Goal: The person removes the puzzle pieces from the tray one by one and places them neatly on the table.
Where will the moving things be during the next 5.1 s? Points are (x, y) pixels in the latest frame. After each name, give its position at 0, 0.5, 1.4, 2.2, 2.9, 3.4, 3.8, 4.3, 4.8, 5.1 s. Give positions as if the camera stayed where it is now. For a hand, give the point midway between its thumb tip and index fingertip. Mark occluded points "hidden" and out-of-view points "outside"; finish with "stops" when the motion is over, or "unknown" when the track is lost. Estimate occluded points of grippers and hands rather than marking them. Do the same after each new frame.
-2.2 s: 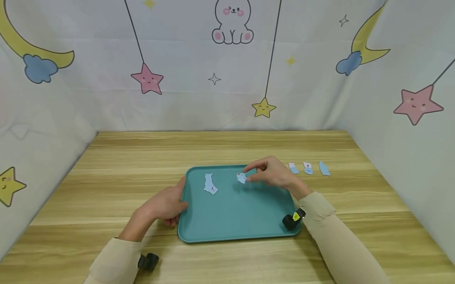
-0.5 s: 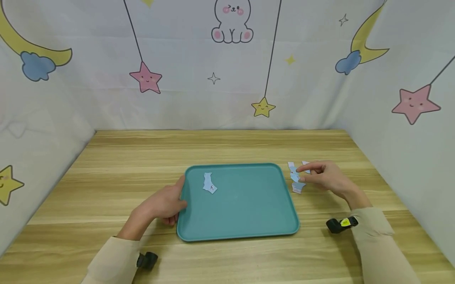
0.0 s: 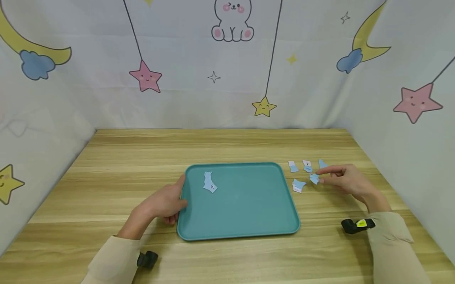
right hand: (312, 176) (314, 180) (311, 171) (267, 159) (233, 169) (222, 174) (215, 178) (210, 179) stops

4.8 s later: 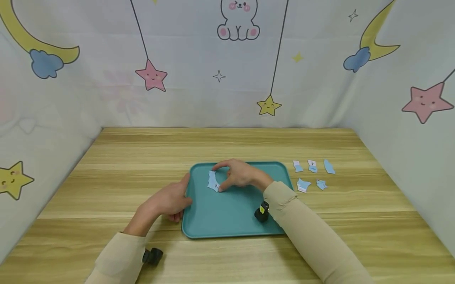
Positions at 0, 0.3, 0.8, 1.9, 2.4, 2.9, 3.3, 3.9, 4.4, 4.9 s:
long light blue puzzle piece: (213, 181) (213, 183) (212, 183) (226, 174) (248, 170) (264, 171) (278, 172) (300, 176) (316, 180) (329, 183)
right hand: (212, 179) (212, 180) (212, 181) (227, 173) (248, 169) (264, 170) (277, 173) (299, 175) (314, 179) (327, 181)

